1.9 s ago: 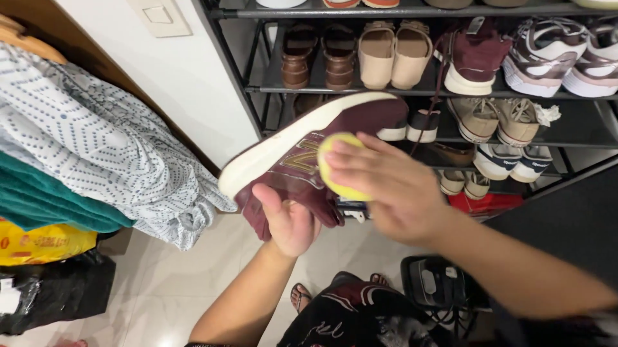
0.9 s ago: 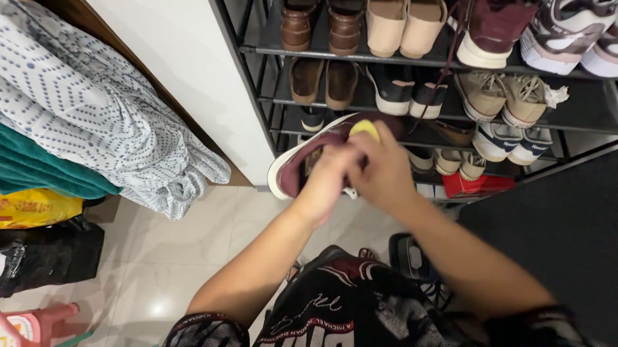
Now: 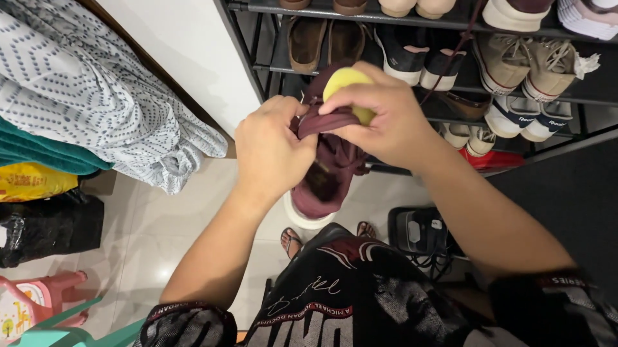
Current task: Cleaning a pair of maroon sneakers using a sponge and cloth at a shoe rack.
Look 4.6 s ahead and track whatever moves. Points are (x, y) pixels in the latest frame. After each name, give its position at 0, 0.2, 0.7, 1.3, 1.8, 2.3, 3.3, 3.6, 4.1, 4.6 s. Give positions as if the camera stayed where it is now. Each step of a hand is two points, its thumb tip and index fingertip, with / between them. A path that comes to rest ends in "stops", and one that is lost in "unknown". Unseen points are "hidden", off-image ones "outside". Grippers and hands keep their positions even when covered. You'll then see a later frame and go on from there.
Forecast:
maroon sneaker: (326, 154) (324, 125) (319, 92) (381, 119) (477, 126) (581, 156) (616, 86) outside stops
maroon sneaker: (519, 13) (519, 13) (519, 13) (519, 13) (519, 13) (519, 13) outside (541, 20) (542, 23) (521, 50)
round yellow sponge: (348, 92) (400, 87) (339, 148) (439, 149) (469, 185) (548, 211) (615, 98) (599, 116) (575, 42) (513, 98)
left hand: (312, 128)/(307, 116) (305, 120)/(296, 113) (302, 117)/(303, 97) (343, 128)/(366, 107) (455, 132)/(461, 118) (570, 151)/(572, 136) (550, 27)/outside (529, 84)/(537, 53) (514, 108)/(520, 84) (479, 126)/(476, 97)
right hand: (331, 131)/(327, 109) (365, 115)/(375, 67) (342, 152)/(335, 135) (440, 144)/(446, 139) (447, 188)/(453, 169) (516, 193)/(544, 198) (589, 96)/outside (587, 118)/(617, 96) (539, 42)/(572, 20) (483, 95)/(497, 83)

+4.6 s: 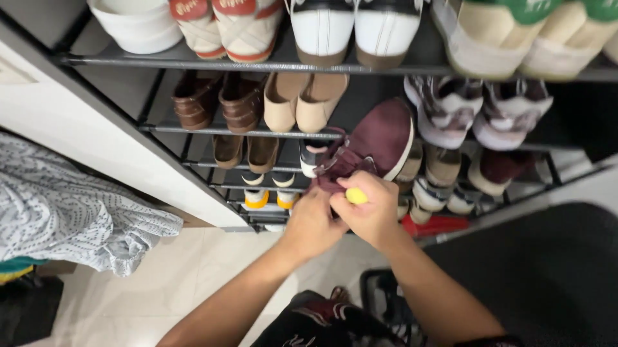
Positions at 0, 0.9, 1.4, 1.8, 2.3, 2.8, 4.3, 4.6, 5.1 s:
maroon sneaker: (369, 149) (237, 218) (237, 202) (266, 183) (267, 163) (284, 192) (301, 214) (288, 227) (300, 224)
round yellow sponge: (356, 196) (269, 225) (262, 253) (309, 232) (318, 217) (334, 174) (360, 159) (310, 198) (279, 239)
left hand: (345, 215)/(339, 190) (241, 268)/(245, 245) (248, 256)/(250, 235) (288, 232)/(286, 205) (260, 189)/(268, 158) (273, 214)/(279, 180) (308, 281)/(317, 256) (311, 280)/(313, 264) (316, 274)/(318, 261)
right hand: (333, 193)/(341, 183) (273, 223)/(273, 211) (268, 237)/(270, 225) (311, 213)/(317, 202) (314, 209)/(321, 205) (327, 185)/(334, 188) (390, 156)/(377, 132) (328, 202)/(311, 185) (312, 228)/(282, 228)

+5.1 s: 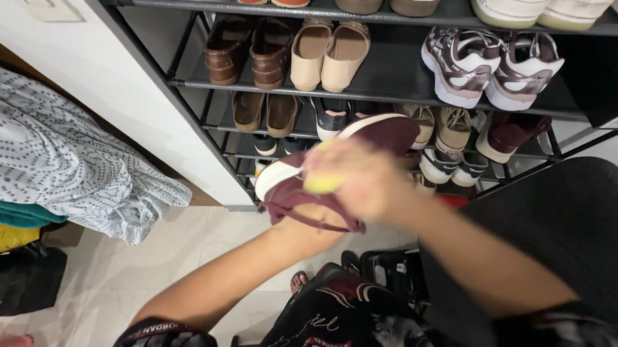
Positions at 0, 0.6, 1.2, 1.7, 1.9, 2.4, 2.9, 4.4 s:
maroon sneaker: (333, 173) (331, 185) (345, 194) (297, 156) (287, 131) (304, 164) (313, 162) (304, 193)
round yellow sponge: (323, 173) (392, 142) (413, 145) (395, 175) (409, 126) (324, 143) (334, 89) (320, 144)
left hand: (349, 219)/(352, 206) (337, 217)/(355, 196) (338, 234)/(351, 209) (278, 139)/(281, 120) (271, 100)/(287, 103) (270, 92)/(293, 109) (301, 111)/(309, 104) (312, 152)/(315, 149)
right hand: (354, 165)/(327, 161) (416, 145)/(386, 134) (394, 163)/(395, 153) (391, 187)/(398, 159) (405, 124)/(403, 110) (330, 147)/(314, 121) (337, 110)/(332, 80) (337, 167)/(321, 136)

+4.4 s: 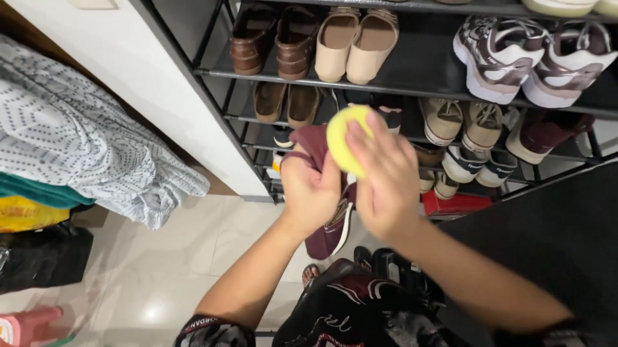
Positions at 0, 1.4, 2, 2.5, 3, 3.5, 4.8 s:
maroon sneaker: (328, 188) (330, 158) (342, 164) (337, 142) (283, 105) (237, 79) (306, 110)
round yellow sponge: (350, 139) (360, 139) (378, 138) (390, 137) (363, 165) (299, 156) (325, 86)
left hand: (339, 147)/(342, 144) (336, 131)/(338, 122) (365, 220)/(376, 209) (344, 143)/(349, 130) (313, 129)/(316, 125) (276, 132)/(271, 150) (314, 148)/(299, 151)
right hand: (364, 163)/(352, 131) (370, 173)/(357, 145) (430, 153)/(377, 156) (382, 179)/(382, 137) (358, 162)/(361, 137) (299, 147)/(302, 136) (331, 70)/(337, 61)

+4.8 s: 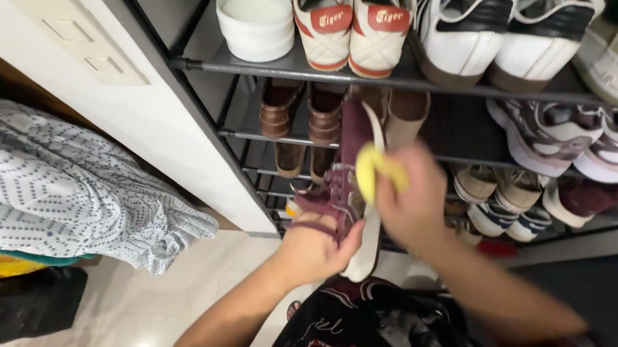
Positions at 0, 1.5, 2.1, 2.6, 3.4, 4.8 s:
maroon sneaker: (350, 188) (301, 176) (283, 177) (290, 179) (298, 182) (345, 207)
round yellow sponge: (377, 172) (396, 214) (350, 174) (353, 206) (357, 173) (401, 133)
left hand: (361, 231)/(344, 234) (271, 146)/(293, 142) (314, 197)/(315, 179) (268, 178)/(282, 149) (248, 191)/(287, 150) (327, 248)/(338, 232)
right hand: (383, 155)/(390, 147) (382, 222)/(405, 211) (353, 176)/(367, 162) (346, 186)/(349, 178) (362, 177)/(358, 167) (407, 178)/(386, 149)

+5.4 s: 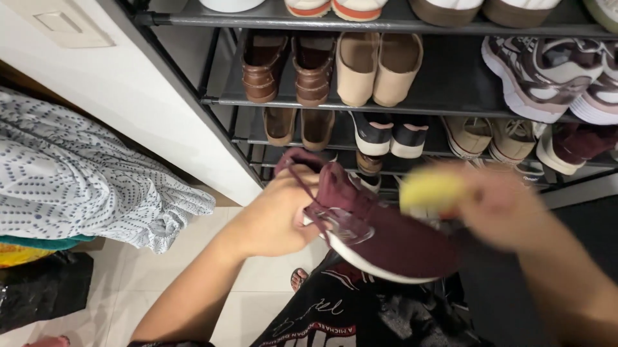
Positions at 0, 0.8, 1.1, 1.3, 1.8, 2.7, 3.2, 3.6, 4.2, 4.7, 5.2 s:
maroon sneaker: (367, 227) (314, 161) (302, 152) (296, 156) (248, 140) (345, 198) (368, 202) (397, 205) (385, 202) (398, 182) (351, 170)
round yellow sponge: (431, 191) (363, 178) (345, 136) (373, 91) (283, 92) (476, 98) (453, 77) stops
left hand: (324, 222)/(339, 211) (307, 199)/(301, 189) (309, 176)/(295, 180) (293, 170)/(288, 159) (237, 146)/(236, 139) (334, 214)/(331, 211) (363, 217)/(359, 210) (391, 224)/(386, 219) (382, 219)/(377, 214) (394, 195)/(386, 196) (342, 178)/(346, 182)
right hand: (437, 196)/(412, 177) (383, 184)/(361, 160) (363, 154)/(343, 121) (363, 133)/(346, 105) (292, 135)/(267, 111) (488, 106)/(501, 92) (518, 139)/(517, 130) (530, 109)/(533, 100) (506, 90)/(517, 70) (526, 108)/(541, 98) (469, 153)/(488, 138)

